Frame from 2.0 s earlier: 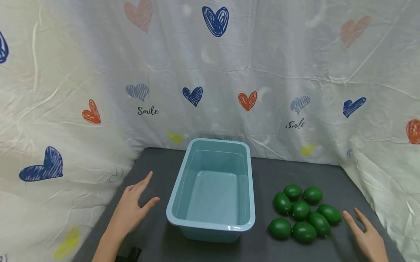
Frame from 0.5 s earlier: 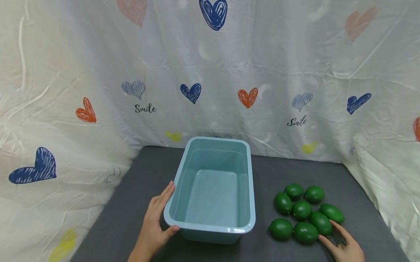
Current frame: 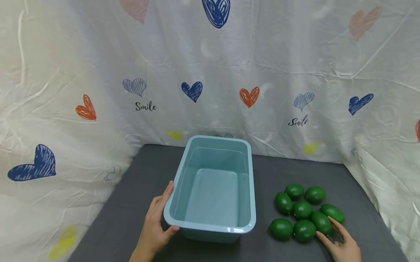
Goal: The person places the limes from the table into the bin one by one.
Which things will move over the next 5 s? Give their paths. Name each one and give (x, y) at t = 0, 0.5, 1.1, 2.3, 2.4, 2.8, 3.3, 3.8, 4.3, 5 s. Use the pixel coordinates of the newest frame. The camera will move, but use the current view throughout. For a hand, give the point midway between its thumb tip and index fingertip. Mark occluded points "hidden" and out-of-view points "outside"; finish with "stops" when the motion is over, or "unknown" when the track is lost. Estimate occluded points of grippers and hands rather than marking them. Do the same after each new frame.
green lime: (322, 223) (321, 222) (322, 219) (303, 195) (299, 192) (285, 182) (273, 176) (260, 173) (240, 177) (216, 203)
right hand: (305, 220) (306, 219) (308, 216) (289, 191) (286, 189) (272, 181) (262, 177) (248, 175) (231, 180) (229, 182)

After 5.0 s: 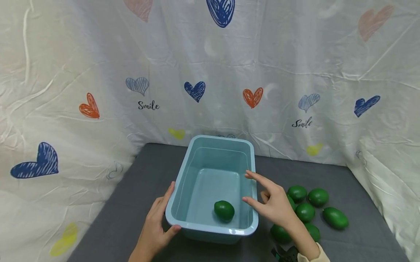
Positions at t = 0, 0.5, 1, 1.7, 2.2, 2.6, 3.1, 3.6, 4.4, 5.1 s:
green lime: (312, 232) (312, 232) (312, 232) (312, 232) (312, 232) (312, 232) (312, 232) (307, 238) (314, 232) (329, 206)
right hand: (231, 183) (242, 185) (257, 185) (286, 190) (299, 203) (295, 216) (290, 226) (290, 231) (295, 221) (307, 193)

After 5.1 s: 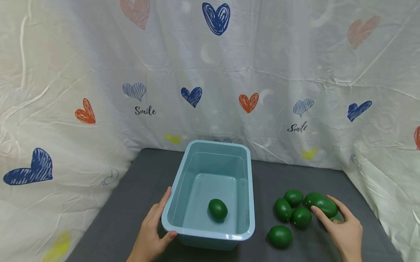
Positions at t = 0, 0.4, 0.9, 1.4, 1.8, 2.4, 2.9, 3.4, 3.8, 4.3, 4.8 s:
green lime: (324, 207) (306, 195) (283, 187) (266, 181) (251, 179) (242, 180) (232, 203) stops
right hand: (304, 197) (287, 187) (264, 180) (248, 175) (234, 174) (224, 175) (228, 174) (244, 174) (261, 177) (276, 189) (284, 201)

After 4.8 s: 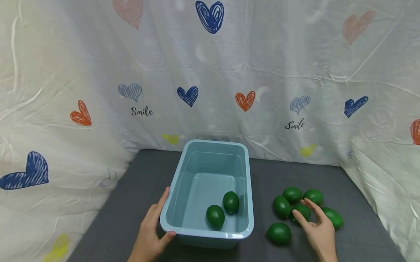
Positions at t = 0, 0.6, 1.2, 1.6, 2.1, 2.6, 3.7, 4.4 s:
green lime: (279, 233) (279, 233) (279, 233) (274, 235) (277, 233) (272, 229) (276, 217) (283, 198)
right hand: (282, 199) (285, 214) (268, 229) (265, 231) (265, 230) (262, 228) (265, 214) (271, 195)

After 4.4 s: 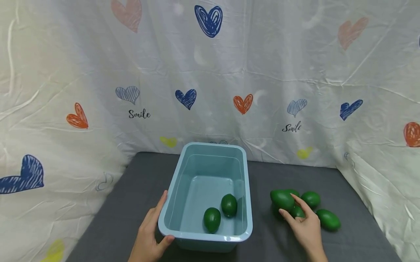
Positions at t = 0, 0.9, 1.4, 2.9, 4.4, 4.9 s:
green lime: (282, 200) (278, 185) (269, 181) (210, 218) stops
right hand: (269, 197) (266, 184) (257, 181) (224, 176) (276, 186) (288, 195)

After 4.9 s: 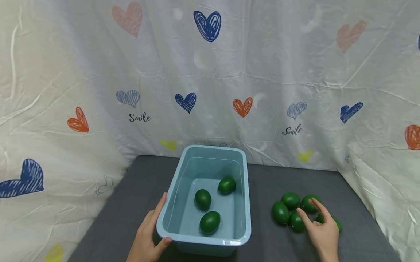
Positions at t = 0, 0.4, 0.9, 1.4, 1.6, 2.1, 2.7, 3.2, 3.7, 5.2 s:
green lime: (297, 221) (297, 221) (297, 221) (298, 219) (298, 220) (298, 219) (299, 215) (300, 208) (297, 200) (279, 180)
right hand: (289, 199) (289, 207) (284, 211) (283, 214) (283, 214) (283, 213) (284, 210) (285, 204) (281, 196) (264, 179)

